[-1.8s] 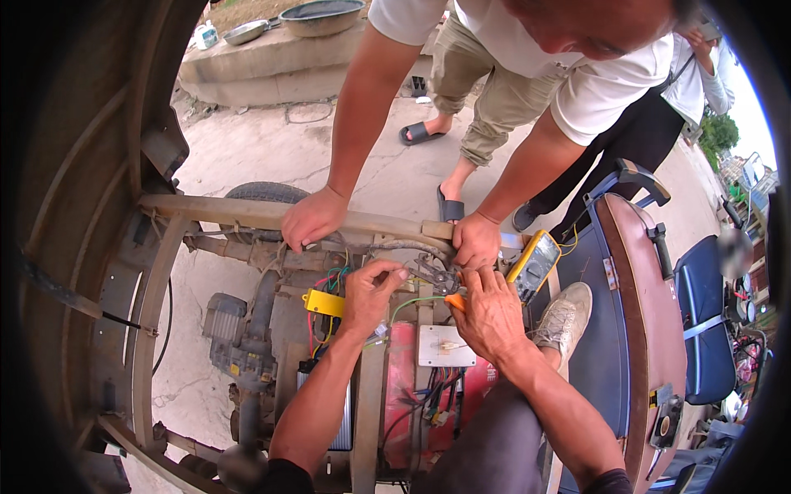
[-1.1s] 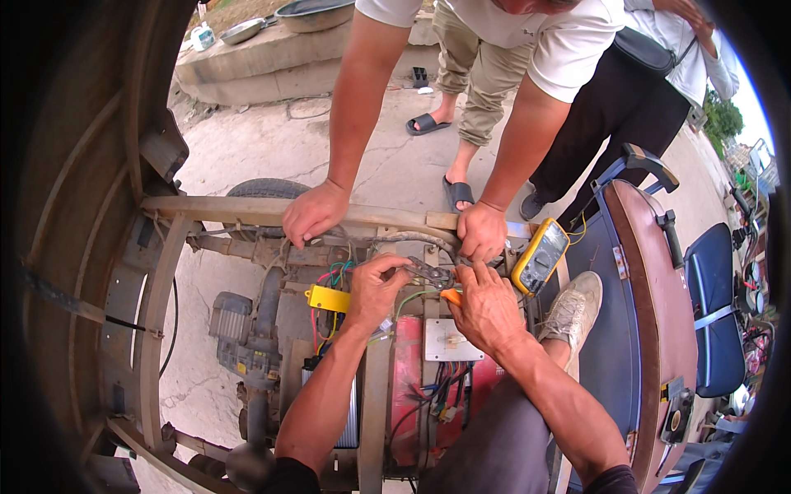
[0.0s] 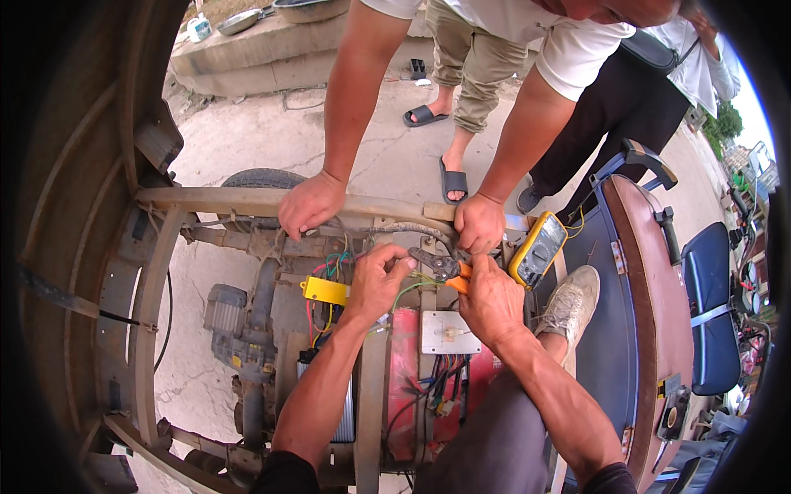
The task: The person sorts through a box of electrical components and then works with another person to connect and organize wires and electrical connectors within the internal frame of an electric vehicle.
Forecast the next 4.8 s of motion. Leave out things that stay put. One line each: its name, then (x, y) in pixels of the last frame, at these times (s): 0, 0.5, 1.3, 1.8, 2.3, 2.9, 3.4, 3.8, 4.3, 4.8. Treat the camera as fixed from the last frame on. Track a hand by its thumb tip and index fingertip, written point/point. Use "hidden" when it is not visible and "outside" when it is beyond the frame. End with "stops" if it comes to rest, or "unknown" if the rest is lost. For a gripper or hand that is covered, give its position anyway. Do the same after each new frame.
orange-handled wire stripper: (450, 269) (654, 248) (661, 292) stops
beige connector with green and yellow wires: (403, 262) (378, 261) (388, 265) (388, 266) (401, 260) (397, 267) (400, 265) (407, 262) (407, 260) (403, 265)
left hand: (411, 265)/(406, 263) (377, 255)/(377, 251) (381, 255)/(383, 253) (385, 262)/(382, 260) (358, 296)/(355, 287) (365, 319)/(352, 297) (381, 309)/(368, 292) (378, 308)/(367, 294) (385, 305)/(375, 289) (381, 306)/(374, 286)
right hand: (462, 280)/(472, 270) (639, 254)/(667, 248) (416, 255)/(409, 227) (395, 266)/(393, 263) (417, 255)/(414, 252) (410, 271)/(409, 270) (412, 268)/(410, 268) (422, 253)/(420, 255) (423, 253)/(422, 257) (416, 263)/(417, 264)

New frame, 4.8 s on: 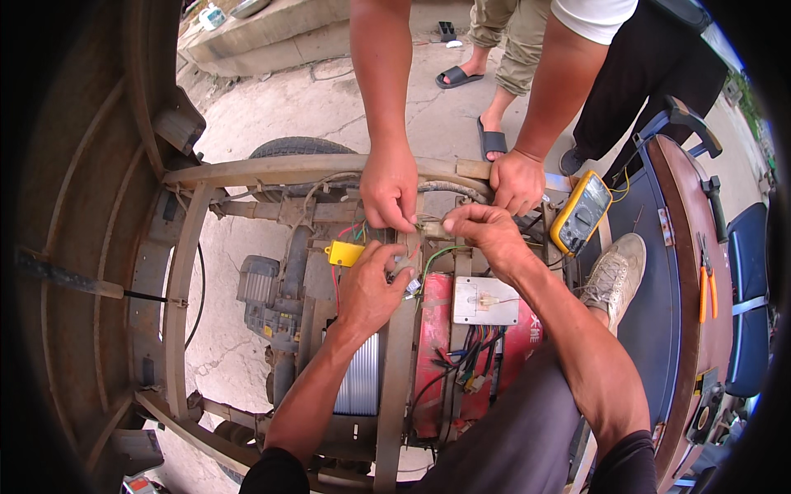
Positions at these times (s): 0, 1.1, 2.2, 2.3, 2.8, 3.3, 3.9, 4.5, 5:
beige connector with green and yellow wires: (431, 228) (426, 228) (433, 227) (432, 228) (421, 232) (415, 246) (405, 241) stops
left hand: (409, 273)/(402, 251) (398, 269)/(393, 254) (385, 261)/(377, 239) (381, 260)/(371, 239) (393, 269)/(392, 233) (405, 259)/(402, 250) (394, 263)/(396, 251) (391, 259)/(391, 266) (395, 266)/(392, 256)
right hand: (446, 226)/(446, 227) (438, 219)/(439, 220) (445, 214)/(448, 216) (444, 216)/(445, 217) (431, 224)/(432, 224) (428, 246)/(427, 238) (416, 257)/(414, 252) (408, 266)/(407, 258) (410, 263)/(410, 258)

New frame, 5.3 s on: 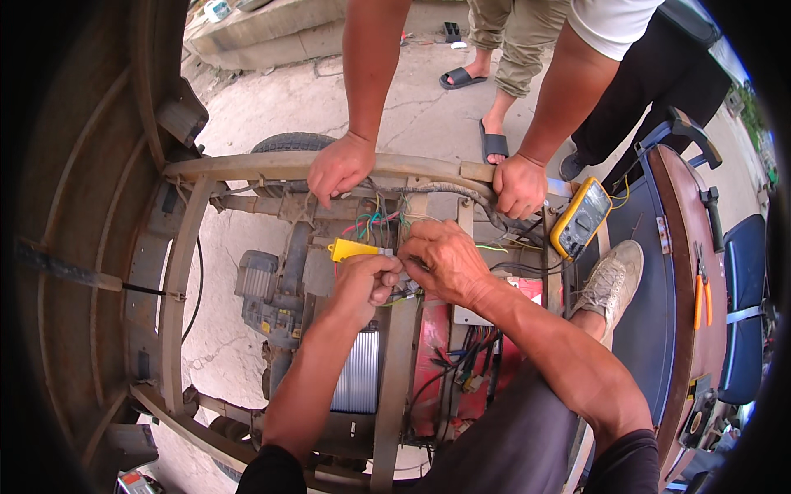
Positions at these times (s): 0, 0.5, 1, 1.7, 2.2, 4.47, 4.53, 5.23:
left hand: (395, 260)/(396, 266) (398, 264)/(393, 256) (398, 266)/(392, 255) (401, 266)/(394, 259) (397, 264)/(393, 262) (421, 265)/(423, 249) (420, 264)/(423, 250) (403, 247)/(403, 240)
right hand: (412, 265)/(409, 258) (412, 265)/(411, 256) (412, 262)/(414, 257) (412, 265)/(412, 259) (413, 263)/(413, 257) (446, 251)/(443, 258) (445, 252)/(442, 259) (442, 245)/(440, 250)

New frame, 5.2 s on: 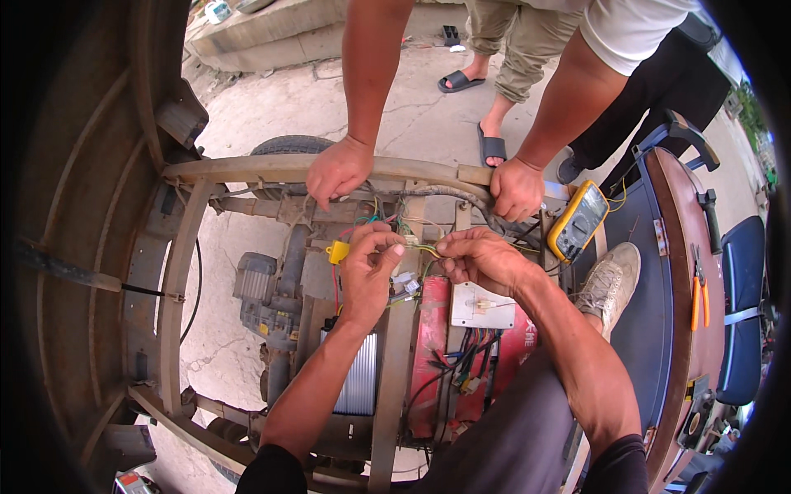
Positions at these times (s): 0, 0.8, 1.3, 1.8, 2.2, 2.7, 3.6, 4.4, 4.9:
orange-handled wire stripper: (698, 279) (698, 279) (698, 279) (698, 279) (690, 272) (579, 273) (460, 265) (460, 264) (467, 261)
beige connector with green and yellow wires: (409, 241) (414, 243) (416, 251) (413, 253) (411, 255) (409, 257) (409, 249) stops
left hand: (401, 249)/(400, 243) (406, 263)/(403, 252) (422, 260)/(421, 253) (413, 261)/(410, 254) (412, 258)/(412, 254) (419, 257)/(416, 251) (419, 251)/(416, 246) (421, 253)/(419, 249) (422, 254)/(420, 251)
right hand: (439, 247)/(438, 253) (445, 243)/(444, 250) (443, 256)/(444, 254) (496, 193)/(499, 198) (677, 287)/(708, 276) (580, 288)/(594, 253) (475, 283)/(475, 254) (482, 274)/(485, 264) (492, 273)/(496, 257)

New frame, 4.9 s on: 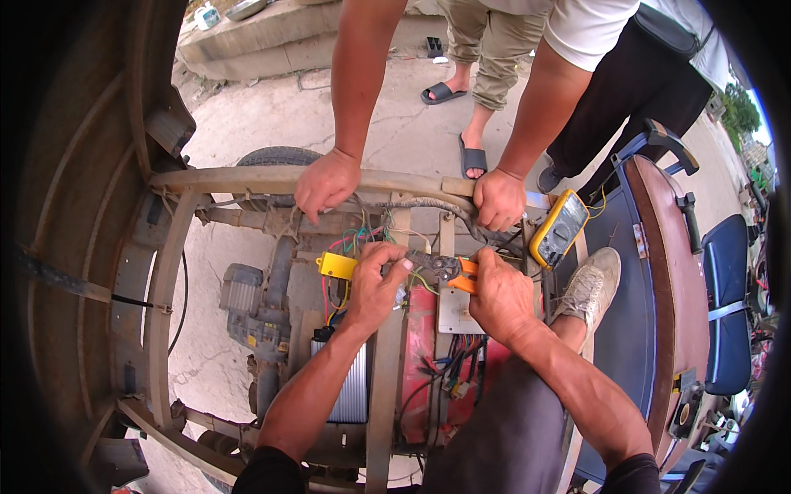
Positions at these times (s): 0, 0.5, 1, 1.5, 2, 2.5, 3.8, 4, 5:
orange-handled wire stripper: (452, 269) (660, 246) (667, 254) (673, 262) stops
beige connector with green and yellow wires: (400, 262) (400, 262) (403, 258) (399, 256) (411, 248) (412, 250) (403, 250) (392, 247) (392, 247)
left hand: (408, 264)/(406, 261) (403, 266)/(403, 263) (405, 262)/(404, 256) (390, 253)/(387, 240) (394, 280)/(383, 263) (391, 279)/(382, 258) (395, 275)/(390, 264) (390, 270)/(386, 263) (382, 278)/(381, 273)
right hand: (477, 281)/(481, 265) (643, 251)/(666, 240) (639, 251)/(663, 229) (423, 260)/(426, 257) (429, 247)/(431, 249) (430, 251)/(432, 251) (408, 272)/(407, 266) (403, 268)/(403, 257) (394, 274)/(395, 270)

